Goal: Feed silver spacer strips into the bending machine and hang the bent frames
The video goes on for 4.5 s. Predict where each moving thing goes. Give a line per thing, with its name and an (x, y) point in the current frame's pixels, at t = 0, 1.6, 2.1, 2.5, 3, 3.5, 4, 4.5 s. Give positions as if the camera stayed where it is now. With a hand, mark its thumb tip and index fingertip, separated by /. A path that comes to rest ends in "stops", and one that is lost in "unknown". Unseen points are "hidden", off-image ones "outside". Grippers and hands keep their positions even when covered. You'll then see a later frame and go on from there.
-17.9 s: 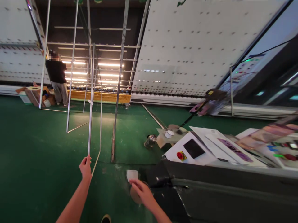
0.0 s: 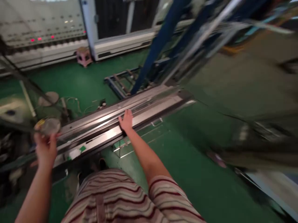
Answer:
large silver spacer frame: (114, 120) (12, 169) (47, 150) (21, 157) outside outside (49, 151) (88, 136)
right hand: (120, 117)/(127, 111) (59, 152)/(66, 144) (41, 144)/(51, 139) (18, 159)/(20, 161) outside outside unknown

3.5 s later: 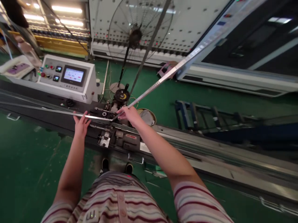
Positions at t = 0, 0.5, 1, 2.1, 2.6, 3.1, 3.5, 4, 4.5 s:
large silver spacer frame: (128, 108) (214, 148) (215, 153) (143, 129) (168, 135) (195, 141) (153, 135) (125, 118) (105, 109)
left hand: (85, 116)/(76, 112) (164, 125)/(144, 113) (193, 131)/(184, 116) (97, 107)/(90, 96) unknown

